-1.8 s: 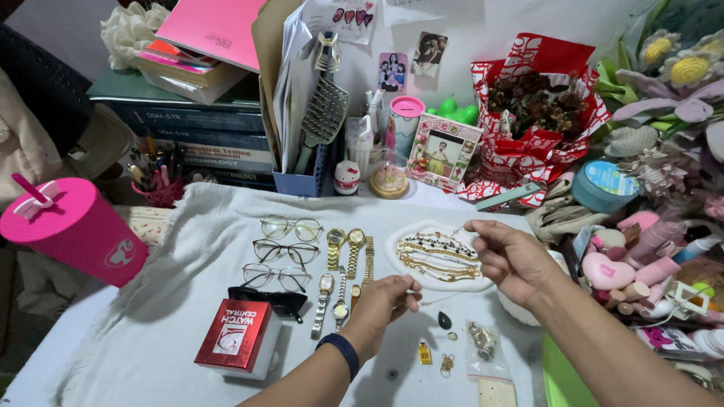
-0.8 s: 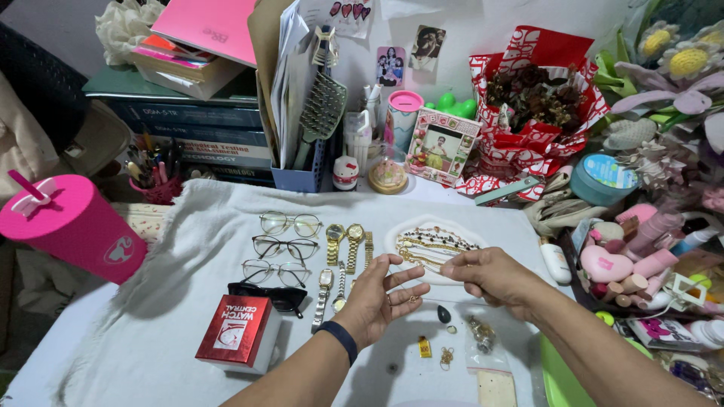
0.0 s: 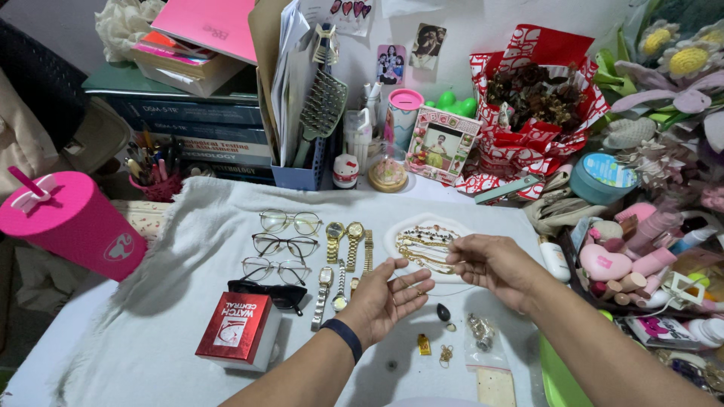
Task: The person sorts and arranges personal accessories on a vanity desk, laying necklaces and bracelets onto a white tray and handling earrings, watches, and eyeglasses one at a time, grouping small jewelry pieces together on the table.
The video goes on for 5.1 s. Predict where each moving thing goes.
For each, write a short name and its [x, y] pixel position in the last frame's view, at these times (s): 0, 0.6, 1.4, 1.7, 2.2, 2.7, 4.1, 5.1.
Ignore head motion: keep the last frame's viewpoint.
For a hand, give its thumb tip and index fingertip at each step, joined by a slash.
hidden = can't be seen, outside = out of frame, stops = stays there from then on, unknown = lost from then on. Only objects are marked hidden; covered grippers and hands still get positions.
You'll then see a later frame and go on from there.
thin gold chain bracelet: [443, 283] [457, 291] [460, 289] [461, 290] [461, 283] [458, 280] [432, 273] [432, 248]
left hand: [388, 261]/[407, 265] [416, 287]/[420, 273] [421, 297]/[423, 272] [418, 293]/[420, 271] [411, 289]/[416, 284] [402, 281]/[406, 280] [406, 272]/[411, 267] [407, 247]/[410, 246]
right hand: [463, 241]/[453, 248] [488, 224]/[477, 231] [490, 224]/[484, 229] [491, 224]/[484, 229] [502, 218]/[495, 222] [506, 228]/[503, 228] [446, 279]/[448, 276] [454, 242]/[455, 237]

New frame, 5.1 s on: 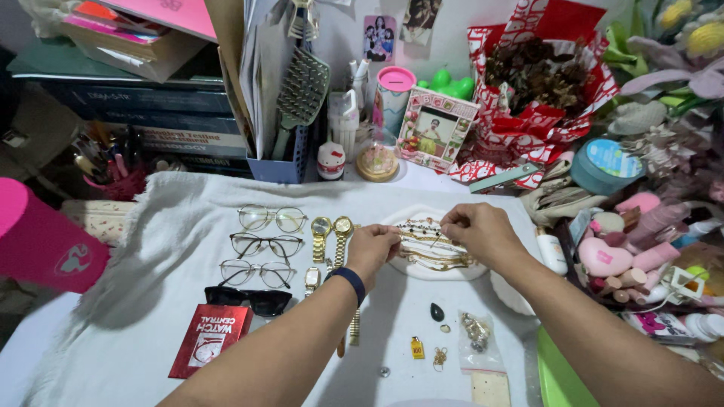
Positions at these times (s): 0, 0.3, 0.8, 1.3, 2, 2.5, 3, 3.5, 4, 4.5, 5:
thin gold chain bracelet: [422, 237] [420, 239] [419, 232] [427, 243] [432, 250] [428, 249] [422, 248] [411, 247] [410, 248] [415, 246] [431, 244]
left hand: [397, 235]/[400, 234] [394, 239]/[397, 238] [397, 238]/[401, 236] [400, 237]/[400, 237] [405, 248]/[405, 233] [393, 245]/[392, 235] [382, 276]/[383, 270] [383, 293]/[383, 288] [386, 300]/[387, 293] [388, 299]/[390, 294] [409, 322]/[408, 323]
right hand: [445, 231]/[446, 226] [444, 237]/[445, 232] [438, 228]/[438, 226] [454, 245]/[454, 245] [452, 261]/[454, 256] [454, 262]/[454, 260] [451, 255]/[445, 246] [429, 255]/[417, 247] [428, 255]/[413, 247] [435, 258]/[424, 249] [443, 336]/[444, 340]

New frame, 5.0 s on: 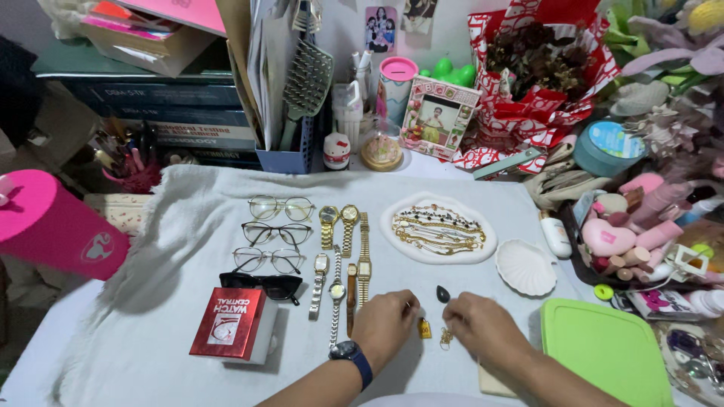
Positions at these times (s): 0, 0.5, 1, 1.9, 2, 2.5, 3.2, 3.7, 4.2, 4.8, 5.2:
fine gold chain necklace: [446, 338] [444, 333] [436, 295] [413, 273] [419, 287] [416, 300] [419, 305] [425, 286] [420, 299] [419, 306] [417, 298]
left hand: [417, 307]/[416, 308] [415, 314]/[420, 302] [428, 296]/[432, 304] [389, 274]/[401, 273] [392, 278]/[407, 272] [420, 291]/[438, 288] [421, 304]/[437, 298] [423, 297]/[426, 293] [407, 263]/[410, 264] [415, 255]/[413, 257] [399, 244]/[404, 245]
right hand: [450, 321]/[452, 325] [441, 315]/[444, 313] [453, 265]/[445, 257] [448, 274]/[442, 268] [433, 280]/[434, 290] [431, 264]/[418, 279] [424, 276]/[421, 287] [441, 259]/[430, 252] [437, 251]/[429, 244] [422, 280]/[407, 268] [418, 274]/[412, 280]

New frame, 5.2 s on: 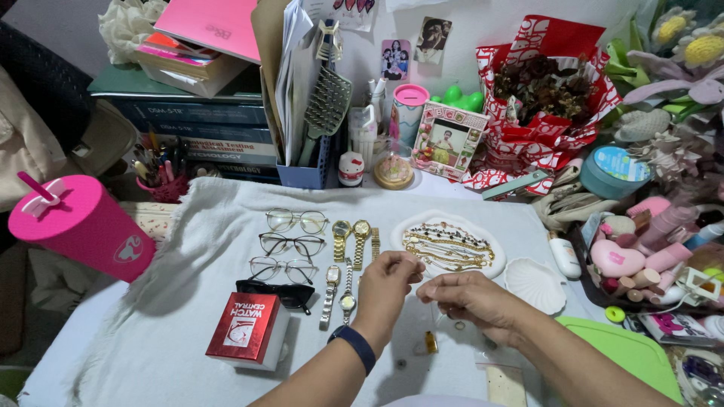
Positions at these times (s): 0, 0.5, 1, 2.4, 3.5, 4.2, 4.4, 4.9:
fine gold chain necklace: [428, 311] [430, 279] [443, 262] [441, 242] [443, 215] [445, 220] [453, 224] [461, 229]
left hand: [410, 259]/[415, 262] [396, 255]/[401, 257] [409, 263]/[411, 256] [417, 262]/[420, 264] [422, 238]/[421, 237] [421, 229]/[418, 226] [428, 227]/[425, 224] [436, 228]/[437, 226]
right hand: [429, 291]/[422, 297] [450, 287]/[442, 273] [478, 272]/[474, 269] [466, 233]/[463, 227] [463, 202]/[460, 197] [470, 220]/[469, 218] [481, 229]/[479, 225] [485, 243]/[484, 239]

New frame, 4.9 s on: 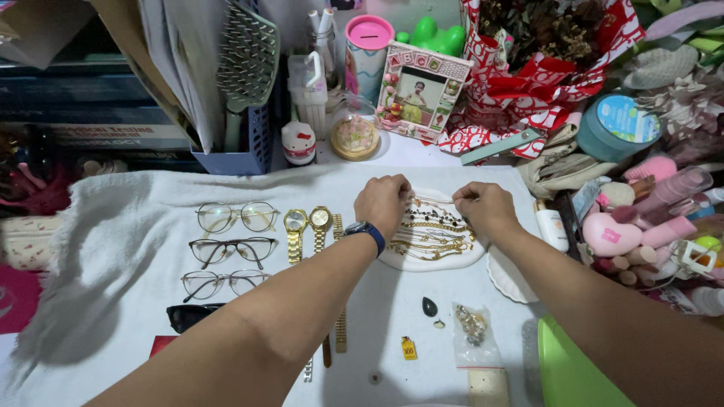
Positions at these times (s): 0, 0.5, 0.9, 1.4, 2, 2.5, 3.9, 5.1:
fine gold chain necklace: [432, 200] [434, 199] [432, 200] [427, 200] [415, 200] stops
white shell-shaped dish: [514, 277] [514, 277] [514, 277] [514, 277] [514, 277] [514, 277] [514, 277] [415, 257]
left hand: [405, 193]/[406, 190] [402, 190]/[405, 188] [404, 194]/[407, 195] [395, 191]/[397, 191] [367, 212]/[368, 203] [386, 256]/[359, 229] [371, 267]/[370, 250] [402, 286]/[383, 269]
right hand: [459, 203]/[457, 199] [462, 201]/[460, 197] [459, 205]/[458, 202] [457, 208]/[459, 206] [458, 210]/[458, 204] [479, 228]/[483, 216] [482, 226]/[482, 215] [441, 249]/[444, 237]

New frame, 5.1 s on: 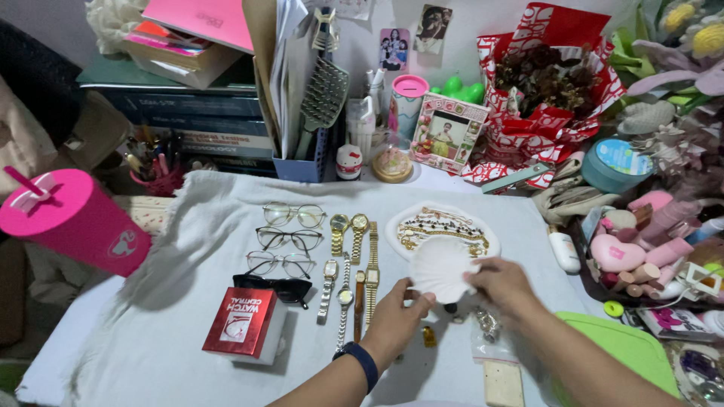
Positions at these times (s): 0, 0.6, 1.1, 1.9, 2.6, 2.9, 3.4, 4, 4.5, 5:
white shell-shaped dish: [442, 268] [407, 285] [417, 283] [515, 263] [527, 275] stops
small clear bag of jewelry: [490, 330] [490, 330] [490, 330] [490, 330] [490, 330] [490, 330] [491, 329] [440, 318] [399, 308] [406, 304]
container with green lid: [618, 358] [618, 358] [618, 358] [618, 358] [601, 373] [602, 375] [618, 367] stops
left hand: [428, 299]/[411, 285] [386, 294]/[380, 276] [390, 292]/[388, 268] [474, 304]/[464, 264] [540, 361]/[534, 340] [540, 373]/[533, 331] [460, 355]/[464, 345] [429, 320]/[423, 302] [406, 317]/[407, 298] [413, 312]/[410, 296]
right hand: [466, 274]/[469, 265] [434, 302]/[434, 310] [445, 289]/[444, 288] [541, 272]/[537, 256] [549, 286]/[556, 271] [547, 287]/[551, 273] [478, 320]/[480, 299] [459, 298]/[453, 296] [410, 322]/[416, 311] [426, 312]/[425, 307]

